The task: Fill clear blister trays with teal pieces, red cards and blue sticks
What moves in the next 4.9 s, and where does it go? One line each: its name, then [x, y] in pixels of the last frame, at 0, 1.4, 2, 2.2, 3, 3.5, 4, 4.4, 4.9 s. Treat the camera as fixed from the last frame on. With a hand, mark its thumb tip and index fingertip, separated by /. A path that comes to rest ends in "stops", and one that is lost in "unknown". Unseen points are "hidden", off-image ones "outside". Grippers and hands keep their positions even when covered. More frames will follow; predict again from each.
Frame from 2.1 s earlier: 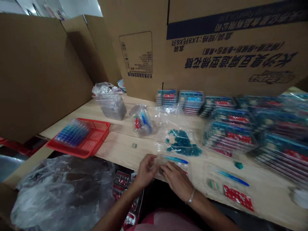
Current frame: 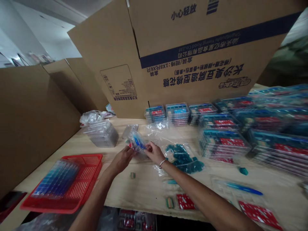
clear blister tray with red card and blue stick: [136, 142] [130, 187] [135, 193] [138, 192] [136, 180] stops
small green striped piece: [132, 175] [132, 175] [122, 193] [124, 192] [127, 189] [129, 192] [131, 195] [138, 192] [147, 187]
left hand: [134, 153]/[135, 156] [143, 202]/[144, 205] [121, 193]/[124, 195] [120, 192]/[119, 193] [122, 203]/[123, 201] [123, 205]/[125, 189] [128, 205]/[125, 189] [126, 204]/[124, 189] [147, 191]/[146, 182]
right hand: [145, 150]/[145, 147] [142, 177]/[140, 177] [148, 173]/[145, 175] [144, 175]/[142, 176] [126, 198]/[125, 190] [128, 204]/[125, 195] [130, 206]/[129, 200] [127, 193]/[131, 196] [148, 187]/[149, 193]

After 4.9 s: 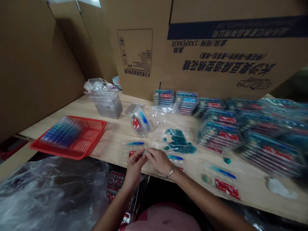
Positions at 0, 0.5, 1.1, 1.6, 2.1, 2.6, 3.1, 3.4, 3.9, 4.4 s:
small green striped piece: [144, 154] [152, 155] [158, 159] [157, 165] [160, 160] [162, 166] [156, 159] [159, 158] [159, 159] [162, 161]
left hand: [146, 155]/[144, 150] [153, 157]/[150, 153] [161, 164]/[156, 165] [157, 168]/[157, 166] [160, 164]/[158, 158] [163, 168]/[163, 165] [159, 161]/[155, 159] [160, 159]/[156, 156] [162, 159]/[157, 155] [164, 162]/[160, 157]
right hand: [146, 153]/[146, 158] [154, 155]/[151, 154] [161, 163]/[159, 160] [162, 170]/[162, 165] [167, 165]/[166, 164] [170, 167]/[167, 167] [170, 157]/[168, 159] [165, 160]/[164, 163] [164, 162]/[163, 162] [169, 164]/[165, 162]

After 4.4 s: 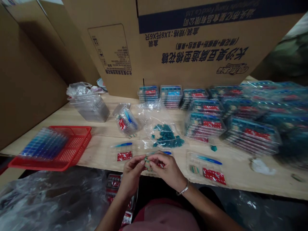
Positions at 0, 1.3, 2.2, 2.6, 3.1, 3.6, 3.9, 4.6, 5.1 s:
small green striped piece: [147, 160] [149, 159] [143, 159] [135, 156] [106, 159] [106, 160] [106, 160] [105, 159] [104, 158]
left hand: [145, 162]/[143, 157] [147, 163]/[144, 160] [142, 162]/[142, 155] [116, 162]/[114, 155] [105, 161]/[103, 155] [107, 160]/[107, 157] [107, 160]/[107, 156] [105, 156]/[105, 155] [99, 158]/[100, 156]
right hand: [151, 163]/[147, 162] [153, 159]/[154, 161] [145, 162]/[142, 160] [132, 159]/[131, 158] [110, 160]/[107, 162] [124, 145]/[122, 146] [135, 136]/[136, 137] [131, 140]/[131, 139] [145, 148]/[144, 147]

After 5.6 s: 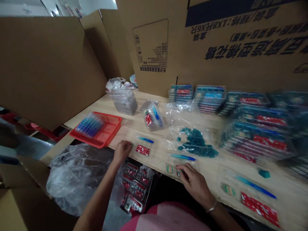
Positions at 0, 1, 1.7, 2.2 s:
right hand: [181, 172]/[177, 171] [185, 170]/[180, 168] outside outside

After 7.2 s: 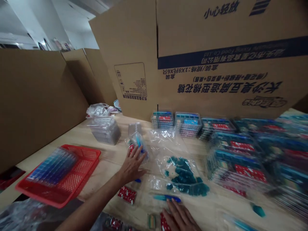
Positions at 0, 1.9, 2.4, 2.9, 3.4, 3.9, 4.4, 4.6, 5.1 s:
stack of clear plastic lids: [135, 128] hidden hidden [153, 130] [195, 229] [198, 230] outside outside outside

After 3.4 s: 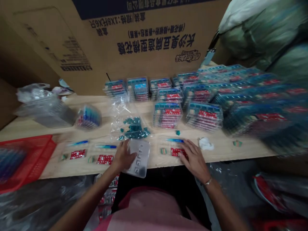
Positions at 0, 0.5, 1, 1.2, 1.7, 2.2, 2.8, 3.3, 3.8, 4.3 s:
stack of clear plastic lids: [137, 158] [139, 158] [139, 158] [141, 158] [140, 159] [140, 155] [140, 154] [142, 152] stops
left hand: [135, 152]/[131, 141] [145, 160]/[138, 151] [143, 159]/[139, 149] [144, 160]/[140, 150] [144, 163]/[143, 152] [137, 169]/[139, 159] [138, 167]/[137, 154] [140, 167]/[139, 153] [144, 167]/[137, 157] [144, 164]/[137, 156]
right hand: [179, 154]/[178, 145] [162, 168]/[157, 166] [173, 156]/[171, 145] [171, 155]/[169, 146] [149, 163]/[149, 160] [146, 168]/[148, 165] [143, 166]/[145, 166] [182, 159]/[180, 160] [166, 159]/[165, 160] [148, 164]/[150, 164]

